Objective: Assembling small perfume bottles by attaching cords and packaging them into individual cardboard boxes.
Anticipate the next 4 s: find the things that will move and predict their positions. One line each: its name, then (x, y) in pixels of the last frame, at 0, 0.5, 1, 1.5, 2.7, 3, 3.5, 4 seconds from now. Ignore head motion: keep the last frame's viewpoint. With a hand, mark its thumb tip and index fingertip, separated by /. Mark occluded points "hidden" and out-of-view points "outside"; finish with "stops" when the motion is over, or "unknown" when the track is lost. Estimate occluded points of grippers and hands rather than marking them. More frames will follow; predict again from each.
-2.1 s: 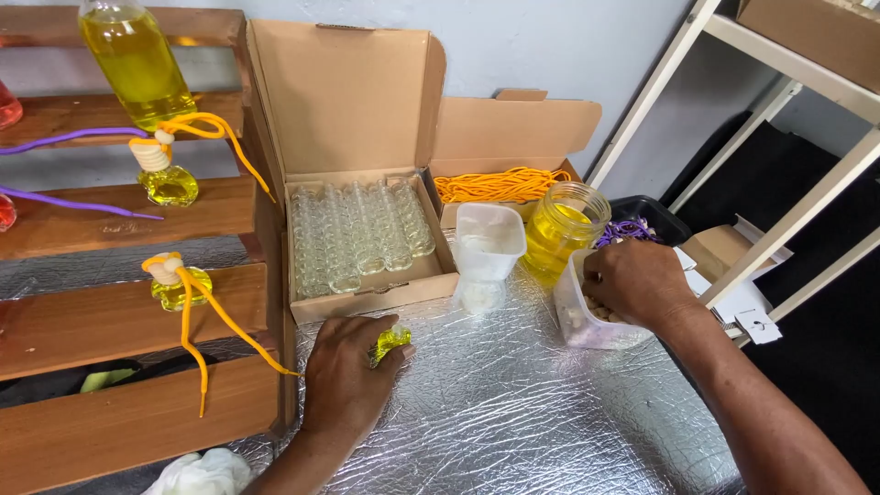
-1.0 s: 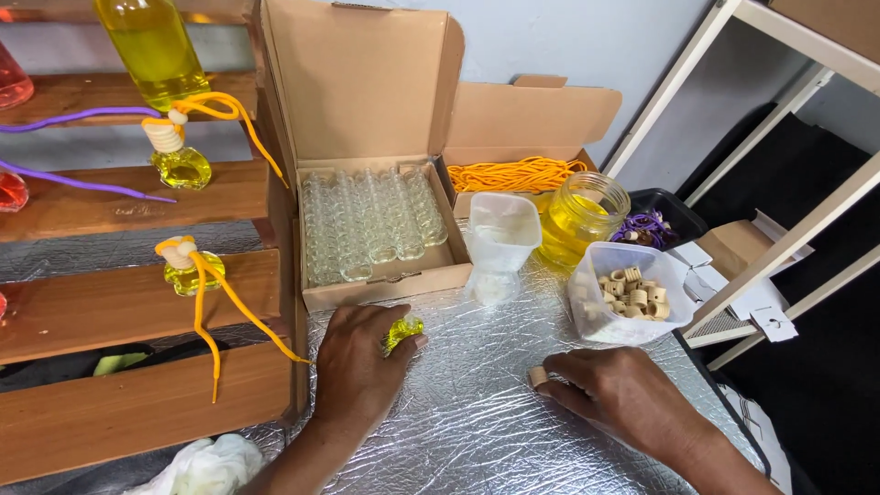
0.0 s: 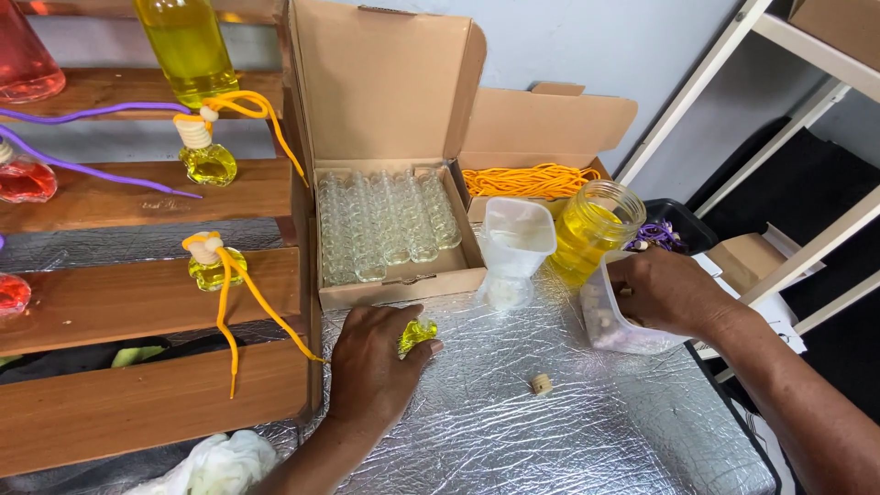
left hand: (438, 345)/(419, 306) (438, 345)/(419, 308) (439, 345)/(419, 307) (446, 337)/(412, 281) (557, 342)/(533, 350) (473, 243)/(501, 212) (473, 176)/(483, 179) (466, 168)/(481, 175)
right hand: (614, 300)/(592, 275) (619, 301)/(594, 269) (604, 290)/(599, 275) (611, 290)/(603, 277) (582, 368)/(579, 367) (608, 227)/(585, 227) (502, 172)/(499, 168) (506, 165)/(498, 161)

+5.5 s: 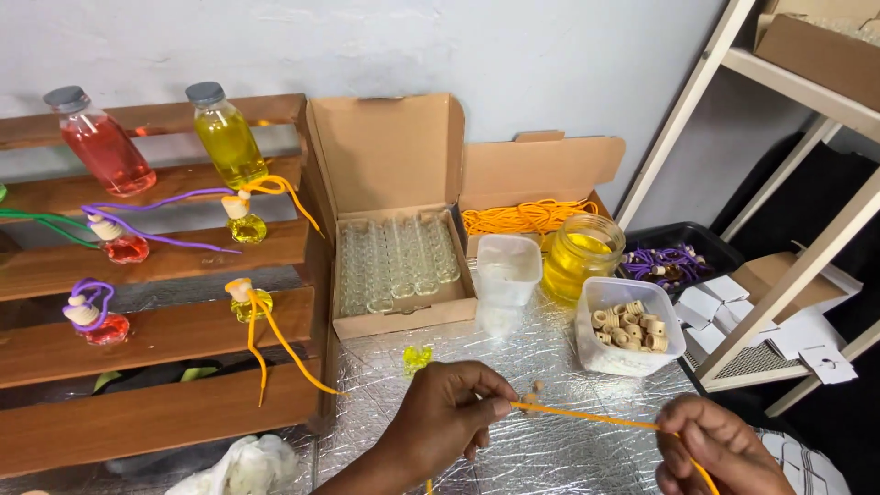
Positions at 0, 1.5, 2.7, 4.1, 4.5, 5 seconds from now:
ribbed wooden bottle cap: (529, 400) (565, 459) (502, 419) stops
orange cord: (591, 417) (568, 408) (524, 418) (521, 427) stops
left hand: (509, 405)/(513, 405) (568, 453)/(553, 459) (502, 425)/(504, 406) (499, 428)/(499, 403) (497, 423)/(502, 405) (497, 421)/(503, 405)
right hand: (686, 435)/(665, 433) (574, 444)/(569, 432) (516, 411)/(503, 412) (511, 418)/(507, 419) (517, 418)/(509, 426) (509, 420)/(503, 423)

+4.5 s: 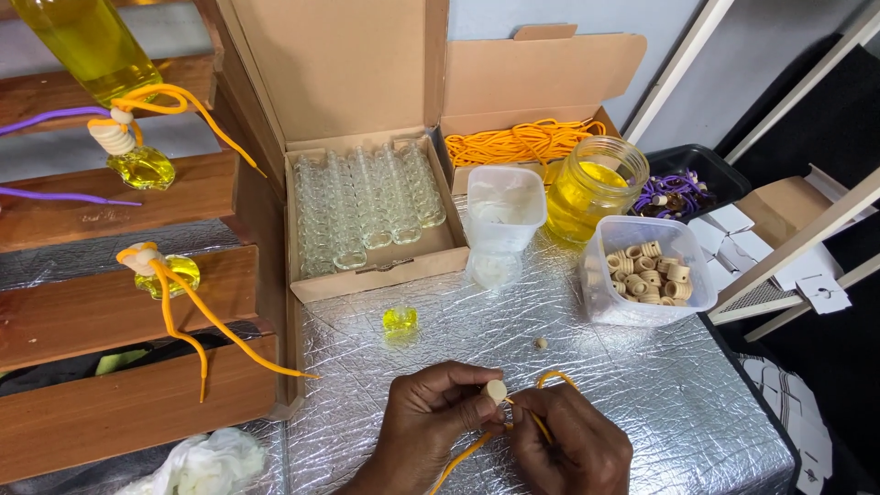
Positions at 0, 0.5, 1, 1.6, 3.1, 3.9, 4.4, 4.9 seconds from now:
ribbed wooden bottle cap: (495, 392) (494, 390) (491, 389) (500, 402) (497, 406) (496, 406) (498, 403) (503, 410)
orange cord: (536, 419) (533, 419) (509, 427) (511, 426) (511, 457) (508, 458) (503, 458) (511, 455)
left hand: (498, 400)/(502, 378) (497, 398)/(503, 377) (501, 409)/(490, 374) (511, 419)/(500, 391) (479, 410)/(491, 397) (491, 413)/(496, 395) (489, 410)/(500, 385) (489, 410)/(505, 398)
right hand: (524, 401)/(515, 410) (516, 405)/(508, 406) (511, 405)/(493, 386) (508, 406)/(506, 405) (499, 424)/(495, 389) (512, 406)/(499, 391) (510, 411)/(501, 406) (518, 413)/(520, 395)

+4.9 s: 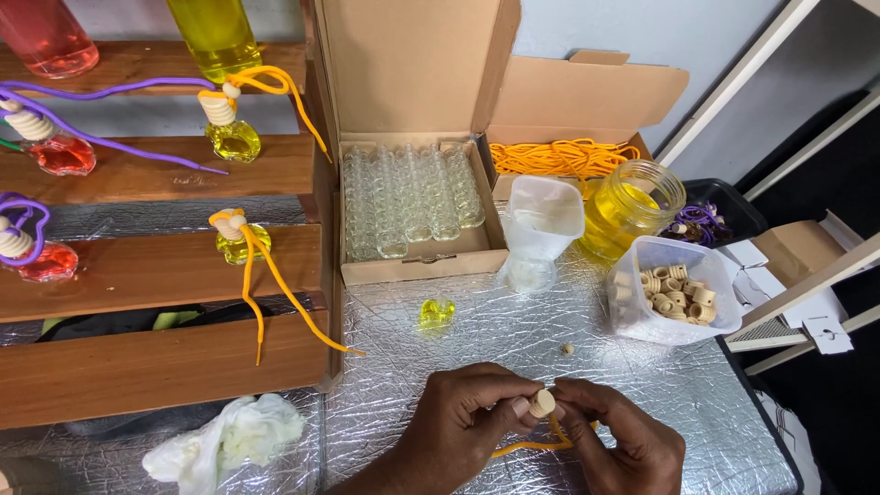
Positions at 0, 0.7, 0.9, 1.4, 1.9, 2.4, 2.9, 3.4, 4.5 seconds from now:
left hand: (528, 401)/(543, 392) (542, 411)/(551, 387) (537, 395)/(552, 393) (531, 394)/(545, 389) (536, 406)/(546, 391) (528, 401)/(540, 387) (531, 404)/(543, 395) (531, 406)/(549, 388) (525, 400)/(526, 408)
right hand: (553, 408)/(556, 391) (550, 406)/(546, 404) (547, 406)/(541, 395) (549, 404)/(547, 405) (548, 404)/(542, 403) (551, 407)/(543, 399) (543, 408)/(540, 407) (533, 419)/(534, 391) (545, 424)/(538, 394)

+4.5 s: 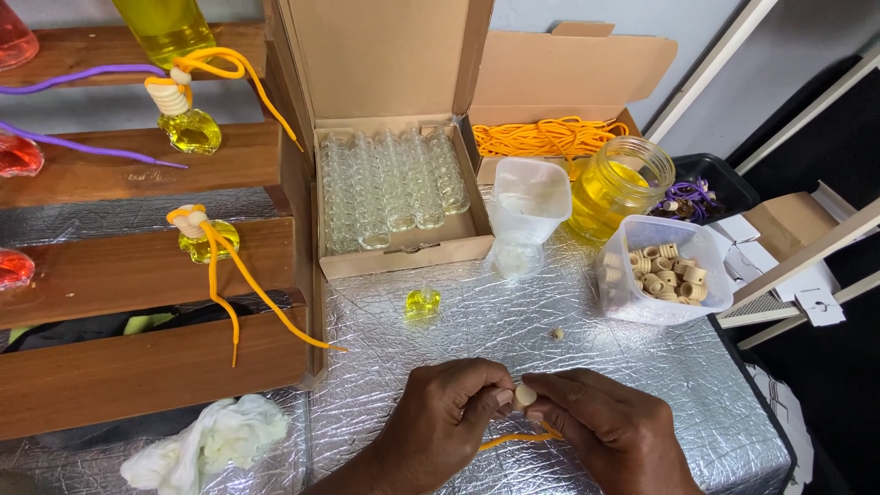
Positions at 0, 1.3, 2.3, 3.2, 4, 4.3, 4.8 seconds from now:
ribbed wooden bottle cap: (524, 395) (613, 356) (557, 397) (511, 384) (493, 358) stops
orange cord: (531, 437) (621, 403) (583, 409) (525, 413) (523, 376) (523, 374) (516, 369)
left hand: (511, 389)/(513, 397) (474, 372)/(481, 377) (521, 410)/(512, 407) (519, 395)/(528, 354) (505, 366)/(503, 351) (509, 369)/(504, 350) (503, 365)/(497, 347)
right hand: (532, 413)/(525, 383) (607, 359)/(610, 351) (558, 413)/(552, 399) (538, 422)/(511, 377) (550, 409)/(547, 392) (467, 436)/(468, 403) (471, 440)/(473, 449)

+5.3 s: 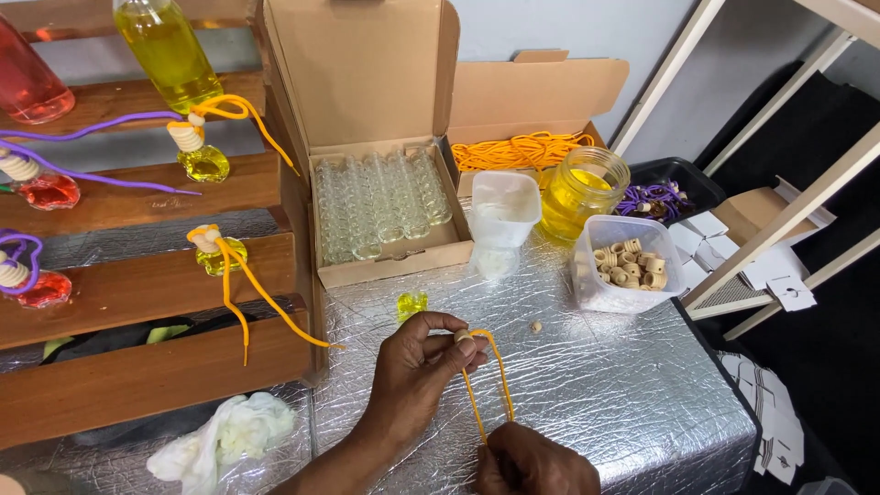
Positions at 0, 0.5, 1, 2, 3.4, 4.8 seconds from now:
ribbed wooden bottle cap: (463, 337) (466, 337) (441, 315) (431, 311) (421, 303) (447, 330)
orange cord: (494, 351) (496, 356) (467, 343) (462, 350) (454, 351) (493, 380)
left hand: (473, 344)/(468, 330) (479, 348)/(469, 332) (456, 322)/(443, 308) (445, 319)/(433, 304) (431, 305)/(421, 295) (455, 336)/(454, 322)
right hand: (493, 456)/(491, 467) (524, 377)/(518, 334) (468, 356)/(457, 361) (434, 397)/(433, 404) (470, 407)/(444, 389) (550, 455)/(523, 456)

